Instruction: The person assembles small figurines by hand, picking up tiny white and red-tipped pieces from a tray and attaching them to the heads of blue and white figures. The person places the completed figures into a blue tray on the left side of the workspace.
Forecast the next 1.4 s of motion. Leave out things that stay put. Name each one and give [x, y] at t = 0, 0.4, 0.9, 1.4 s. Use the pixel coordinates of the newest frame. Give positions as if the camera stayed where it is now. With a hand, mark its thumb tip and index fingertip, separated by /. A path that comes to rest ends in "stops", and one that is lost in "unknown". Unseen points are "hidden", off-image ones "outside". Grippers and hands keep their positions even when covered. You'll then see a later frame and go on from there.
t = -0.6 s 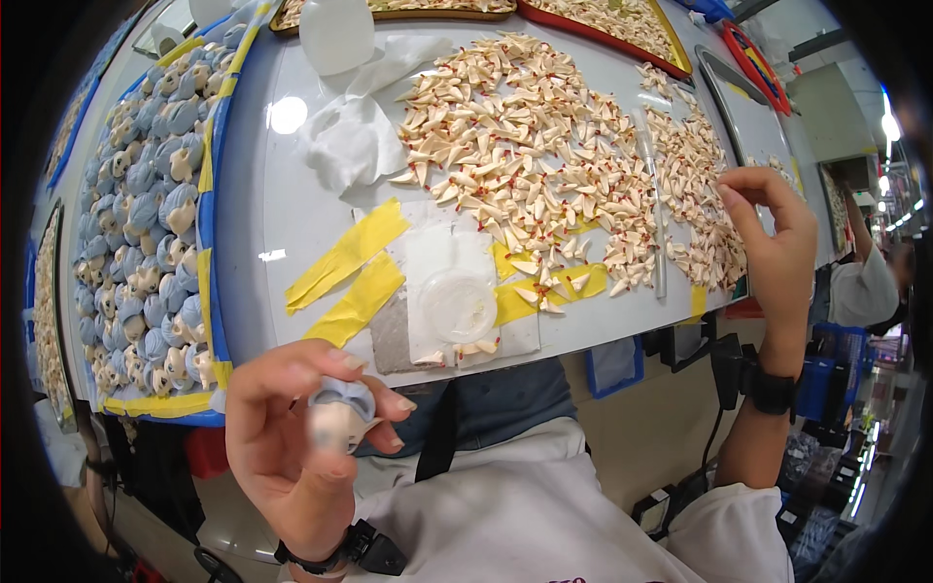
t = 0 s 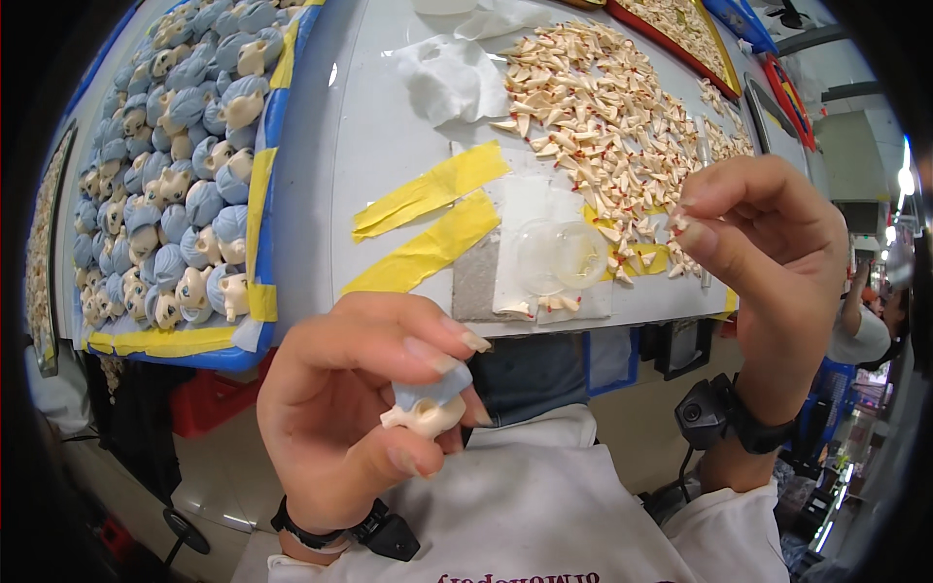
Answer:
blue-haired figurine head: [430, 399] [441, 394] [510, 420] [542, 435]
tiny cream red-tipped piece: [678, 222] [595, 248] [576, 449] [572, 436]
left hand: [437, 467]/[394, 336] [473, 490]/[427, 346] [548, 484]/[502, 373] [546, 463]/[530, 396]
right hand: [693, 239]/[700, 205] [625, 254]/[632, 228] [576, 477]/[628, 411] [548, 431]/[607, 414]

